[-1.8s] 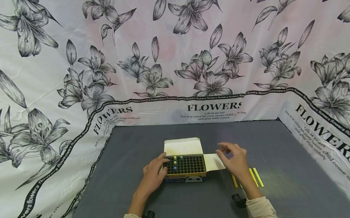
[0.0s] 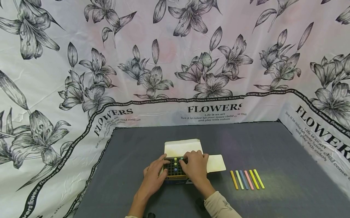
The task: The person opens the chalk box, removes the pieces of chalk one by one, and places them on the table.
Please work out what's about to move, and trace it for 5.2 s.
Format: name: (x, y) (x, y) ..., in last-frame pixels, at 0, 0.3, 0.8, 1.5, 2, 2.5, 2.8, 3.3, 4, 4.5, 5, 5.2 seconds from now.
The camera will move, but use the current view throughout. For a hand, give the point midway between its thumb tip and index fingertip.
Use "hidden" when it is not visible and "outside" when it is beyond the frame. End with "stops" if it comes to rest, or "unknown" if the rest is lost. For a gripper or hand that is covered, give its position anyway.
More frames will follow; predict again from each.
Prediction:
green chalk stick: (182, 159) (182, 159) (181, 158) (182, 157) (192, 152) (207, 152) (216, 154) (238, 157) (263, 170) (265, 178) stops
right hand: (184, 159) (184, 159) (183, 158) (185, 154) (196, 149) (211, 148) (221, 148) (242, 151) (262, 160) (261, 166) stops

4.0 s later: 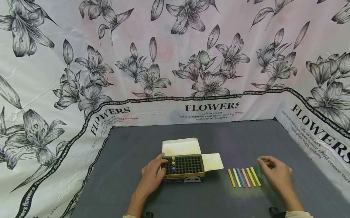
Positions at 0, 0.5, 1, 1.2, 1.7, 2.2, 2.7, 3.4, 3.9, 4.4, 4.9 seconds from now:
green chalk stick: (260, 168) (261, 176) stops
right hand: (259, 158) (258, 164) (258, 167) (258, 166) (254, 155) (229, 152) (198, 157) (177, 167) (176, 169) (175, 167) (176, 165)

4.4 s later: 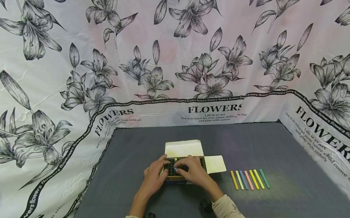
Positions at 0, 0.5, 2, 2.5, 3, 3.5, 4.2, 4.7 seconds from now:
blue chalk stick: (176, 170) (176, 168) (211, 154) (237, 158) (262, 164) (270, 172) (269, 178) (269, 178)
right hand: (178, 168) (178, 166) (217, 149) (242, 151) (264, 155) (268, 162) (265, 168) (266, 166)

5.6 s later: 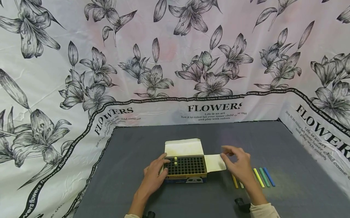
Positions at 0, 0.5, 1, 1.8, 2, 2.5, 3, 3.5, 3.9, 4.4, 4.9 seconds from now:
yellow chalk stick: (176, 163) (176, 163) (176, 163) (176, 163) (175, 163) (175, 162) (176, 159) (182, 158) (193, 157) (210, 157) (227, 158)
right hand: (224, 151) (191, 157) (180, 162) (178, 163) (178, 163) (177, 161) (178, 157) (186, 154) (196, 152) (213, 151) (231, 151)

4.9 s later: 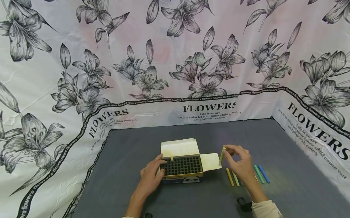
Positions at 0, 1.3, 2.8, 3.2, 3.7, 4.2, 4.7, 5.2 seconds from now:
yellow chalk stick: (222, 156) (268, 170) hidden (267, 172) stops
right hand: (226, 150) (265, 160) (240, 145) (210, 146) (185, 154) (176, 158) stops

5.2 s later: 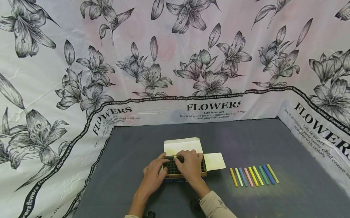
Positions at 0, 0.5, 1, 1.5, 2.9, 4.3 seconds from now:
yellow chalk stick: (175, 157) (175, 155) (177, 154) (186, 153) (251, 157) hidden
right hand: (178, 156) (177, 154) (180, 151) (192, 149) (255, 152) unknown

